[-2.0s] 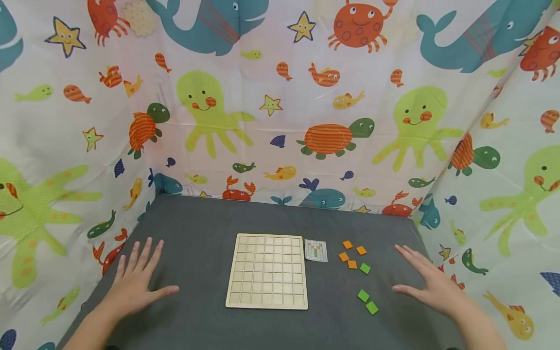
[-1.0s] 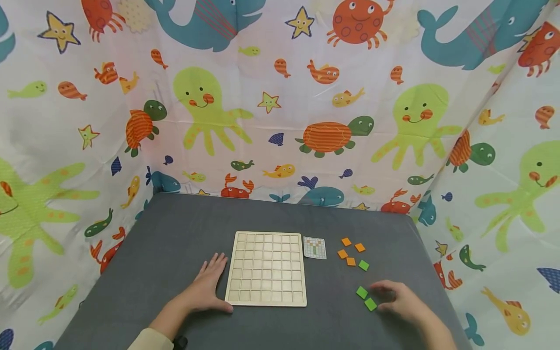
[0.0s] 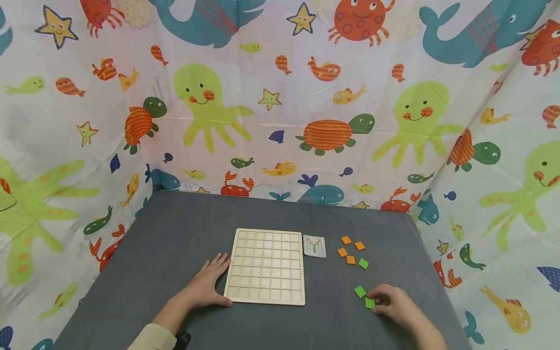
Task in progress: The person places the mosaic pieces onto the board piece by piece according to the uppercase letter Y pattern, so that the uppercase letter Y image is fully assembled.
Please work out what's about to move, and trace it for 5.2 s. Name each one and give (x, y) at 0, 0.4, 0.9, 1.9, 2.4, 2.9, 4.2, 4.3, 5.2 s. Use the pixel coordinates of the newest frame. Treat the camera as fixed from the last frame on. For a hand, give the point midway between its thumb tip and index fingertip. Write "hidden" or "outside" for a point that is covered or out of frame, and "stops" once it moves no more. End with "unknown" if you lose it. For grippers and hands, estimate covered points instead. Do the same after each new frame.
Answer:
green square mosaic tile: (369, 302) (368, 297) (356, 280) (319, 265) (302, 263) (289, 266) (266, 279) (266, 280) (265, 284)
right hand: (369, 302) (368, 297) (356, 280) (320, 266) (303, 263) (291, 265) (267, 279) stops

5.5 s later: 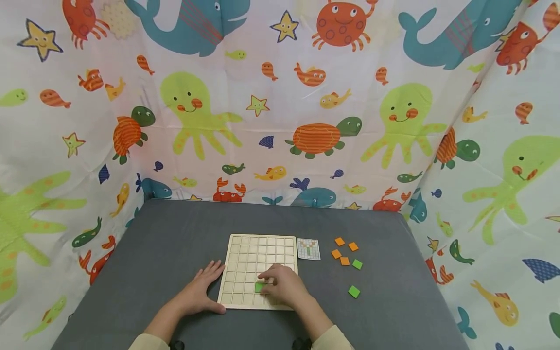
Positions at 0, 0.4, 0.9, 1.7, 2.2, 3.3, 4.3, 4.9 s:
green square mosaic tile: (354, 292) (354, 292) (354, 292) (354, 292) (354, 292) (340, 277) (309, 266) (297, 262)
right hand: (262, 281) (275, 271) (300, 263) (339, 267) (353, 276) (341, 278) (310, 266) (298, 262)

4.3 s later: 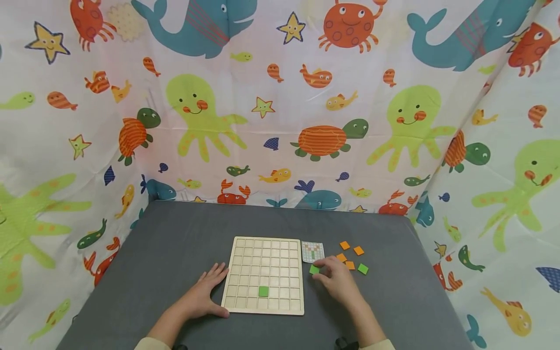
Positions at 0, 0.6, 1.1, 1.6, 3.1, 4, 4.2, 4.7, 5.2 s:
green square mosaic tile: (314, 270) (302, 266) (288, 266) (273, 270) (264, 280) stops
right hand: (315, 270) (303, 265) (288, 265) (273, 269) (265, 278) (279, 262) (285, 258) (300, 256) (313, 256)

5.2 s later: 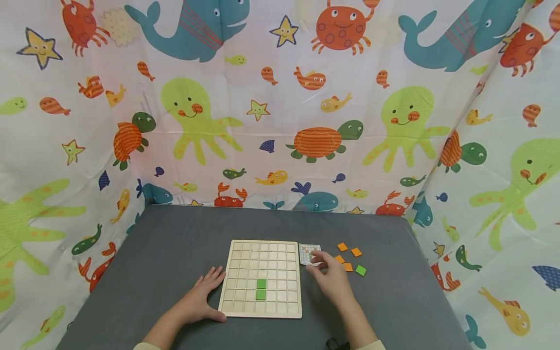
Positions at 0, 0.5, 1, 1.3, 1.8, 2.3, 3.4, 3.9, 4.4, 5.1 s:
green square mosaic tile: (361, 270) (361, 270) (361, 270) (361, 270) (361, 270) (360, 269) (358, 263) (348, 258) (336, 257) (314, 259)
right hand: (310, 258) (324, 259) (339, 259) (347, 259) (357, 260) (364, 266) (360, 263) (350, 257) (338, 257) (317, 259)

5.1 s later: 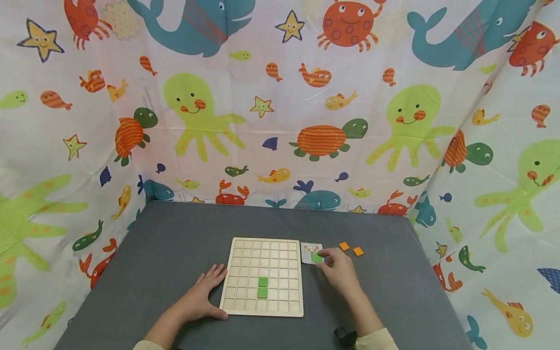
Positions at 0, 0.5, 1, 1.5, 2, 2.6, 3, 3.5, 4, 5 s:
green square mosaic tile: (317, 259) (301, 258) (290, 260) (281, 263) (273, 266) (265, 270) stops
right hand: (319, 258) (304, 258) (292, 260) (283, 263) (274, 266) (268, 269) (267, 269) (269, 266) (282, 259) (322, 249)

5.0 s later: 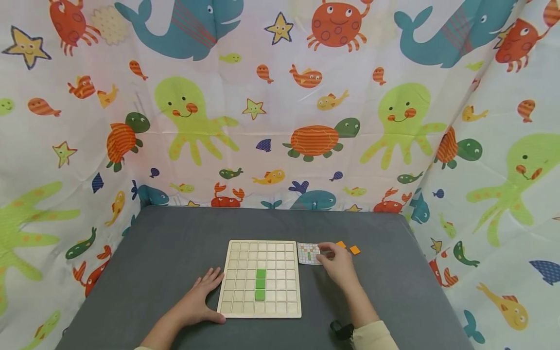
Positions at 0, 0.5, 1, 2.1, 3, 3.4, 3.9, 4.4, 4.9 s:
orange square mosaic tile: (354, 250) (354, 250) (354, 250) (355, 250) (355, 252) (354, 251) (348, 247) (339, 245) (325, 244)
right hand: (319, 249) (337, 247) (350, 243) (352, 246) (355, 251) (353, 249) (347, 246) (337, 245) (325, 245)

